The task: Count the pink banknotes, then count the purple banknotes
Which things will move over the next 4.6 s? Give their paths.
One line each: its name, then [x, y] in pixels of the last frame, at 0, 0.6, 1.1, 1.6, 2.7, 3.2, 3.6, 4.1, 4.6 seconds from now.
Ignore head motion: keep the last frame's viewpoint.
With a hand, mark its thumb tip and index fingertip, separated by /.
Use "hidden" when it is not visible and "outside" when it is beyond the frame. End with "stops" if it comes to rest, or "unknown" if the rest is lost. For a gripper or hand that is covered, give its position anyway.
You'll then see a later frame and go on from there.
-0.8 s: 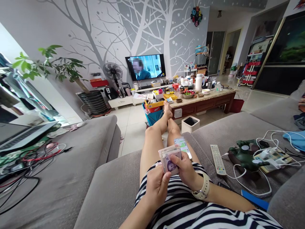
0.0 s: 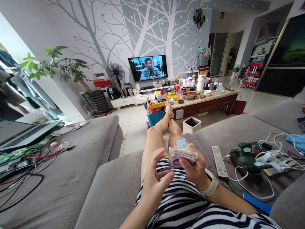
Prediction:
folded stack of purple banknotes: [182, 157] [179, 164] [178, 167] [173, 161] [162, 162] [162, 160] [162, 159] [160, 159] [159, 159]
left hand: [173, 170]/[164, 152] [170, 170]/[170, 166] [170, 177]/[177, 164] [170, 170]/[177, 166] [163, 164]/[166, 162] [162, 163]/[166, 161] [161, 162]/[165, 159] [159, 163]/[163, 158] [160, 165]/[164, 160]
right hand: [180, 160]/[181, 164] [176, 167]/[178, 170] [179, 172]/[179, 173] [174, 161]/[173, 159] [167, 158]/[173, 162] [168, 155]/[173, 160] [168, 155]/[171, 159] [168, 158]/[171, 162] [168, 159]/[165, 160]

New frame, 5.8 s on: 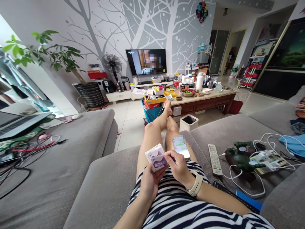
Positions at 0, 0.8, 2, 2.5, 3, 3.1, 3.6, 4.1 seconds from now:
right hand: [166, 156]/[163, 160] [166, 154]/[164, 160] [167, 153]/[165, 159] [167, 153]/[165, 160] [167, 153]/[166, 160] [167, 154]/[165, 161] [167, 155]/[166, 160] [167, 156]/[166, 165]

